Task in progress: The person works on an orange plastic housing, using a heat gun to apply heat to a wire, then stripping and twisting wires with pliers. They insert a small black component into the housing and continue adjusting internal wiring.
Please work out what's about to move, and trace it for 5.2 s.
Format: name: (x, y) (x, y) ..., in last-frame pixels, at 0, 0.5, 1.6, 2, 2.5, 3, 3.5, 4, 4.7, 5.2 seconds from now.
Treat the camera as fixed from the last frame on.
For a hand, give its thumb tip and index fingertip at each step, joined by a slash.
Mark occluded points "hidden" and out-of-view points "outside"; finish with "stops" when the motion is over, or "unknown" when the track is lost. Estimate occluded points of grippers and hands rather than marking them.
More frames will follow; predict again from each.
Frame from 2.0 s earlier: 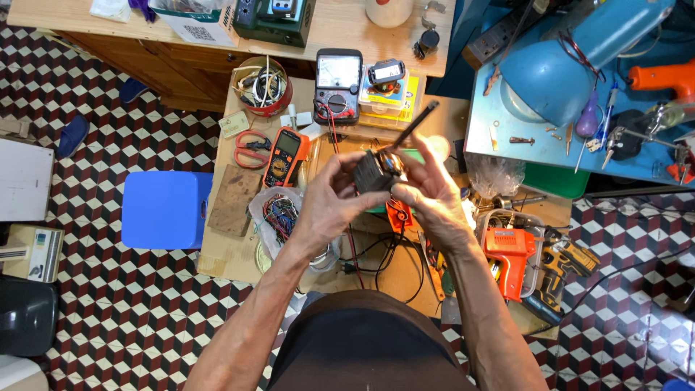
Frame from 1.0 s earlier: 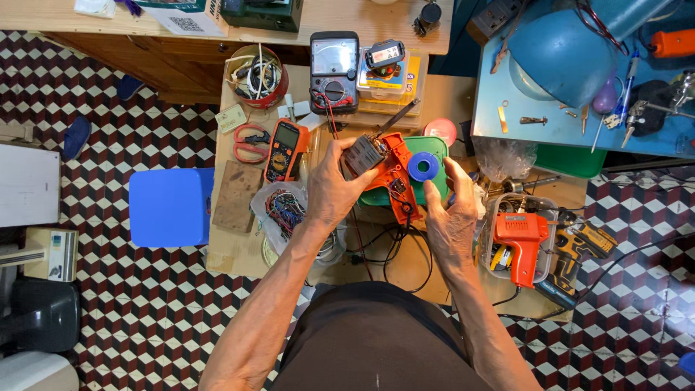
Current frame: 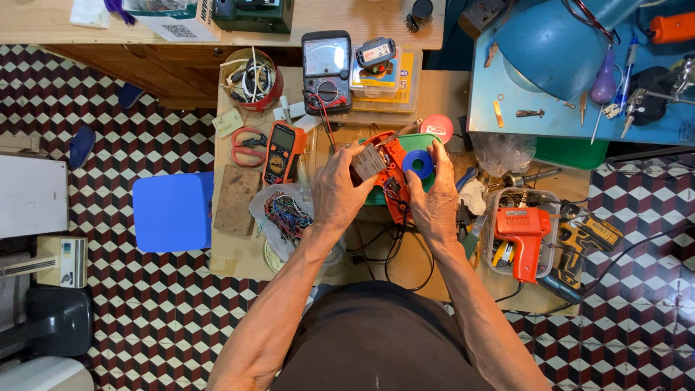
grey transformer with soldering tip rods: (368, 163) (370, 162) (371, 160) (369, 157) (360, 154) (363, 160) (366, 162) (357, 163) (357, 153) (364, 156)
open orange soldering gun housing: (392, 176) (392, 176) (392, 176) (390, 171) (390, 177) (389, 182) (390, 185) (390, 185) (378, 165) (389, 177)
left hand: (377, 178)/(359, 150) (378, 178)/(362, 149) (378, 177)/(362, 147) (376, 180)/(357, 136) (369, 192)/(339, 141) (375, 190)/(347, 145) (374, 191)/(348, 145) (371, 188)/(347, 144) (364, 173)/(343, 140) (370, 173)/(354, 142)
right hand: (410, 173)/(437, 140) (412, 172)/(437, 139) (415, 175)/(442, 157) (412, 187)/(426, 168) (376, 173)/(361, 132) (377, 170)/(356, 143) (379, 165)/(361, 145) (371, 167)/(346, 138) (387, 216)/(411, 185) (386, 213)/(406, 182)

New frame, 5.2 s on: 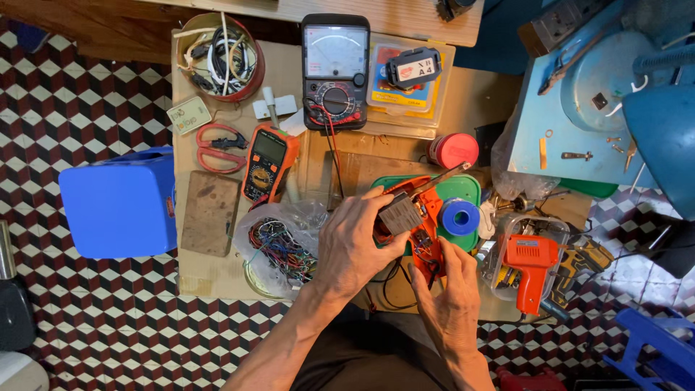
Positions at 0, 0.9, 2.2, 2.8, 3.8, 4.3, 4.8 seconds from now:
grey transformer with soldering tip rods: (400, 214) (382, 209) (413, 218) stops
open orange soldering gun housing: (424, 228) (420, 216) (442, 228) (441, 225) (441, 229) stops
left hand: (406, 235)/(388, 195) (402, 223)/(376, 198) (427, 231)/(420, 197) (430, 234)/(416, 198) (429, 237)/(409, 209) (428, 236)/(409, 206) (433, 238)/(417, 201)
right hand: (415, 270)/(444, 237) (426, 264)/(452, 225) (432, 273)/(465, 238) (430, 273)/(461, 238) (430, 272)/(461, 241) (432, 270)/(465, 239) (434, 270)/(466, 238)

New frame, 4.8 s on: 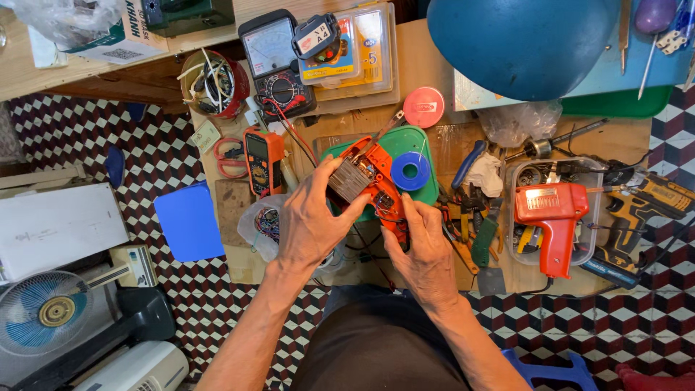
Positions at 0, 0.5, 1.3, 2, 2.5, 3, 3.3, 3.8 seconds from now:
blue solder wire spool: (410, 171) (410, 171) (410, 171) (404, 175) (468, 132) (501, 74) stops
left hand: (361, 197)/(335, 163) (364, 194)/(336, 161) (311, 168)/(329, 165) (329, 175)/(330, 154) (341, 180)/(330, 156) (342, 179)/(332, 155) (343, 179)/(334, 157) (348, 181)/(340, 162)
right hand: (386, 233)/(406, 194) (386, 234)/(406, 193) (386, 233)/(407, 196) (407, 197)/(419, 142) (448, 146)/(507, 95) (484, 77)/(539, 45) (449, 168)/(467, 148) (408, 200)/(409, 187)

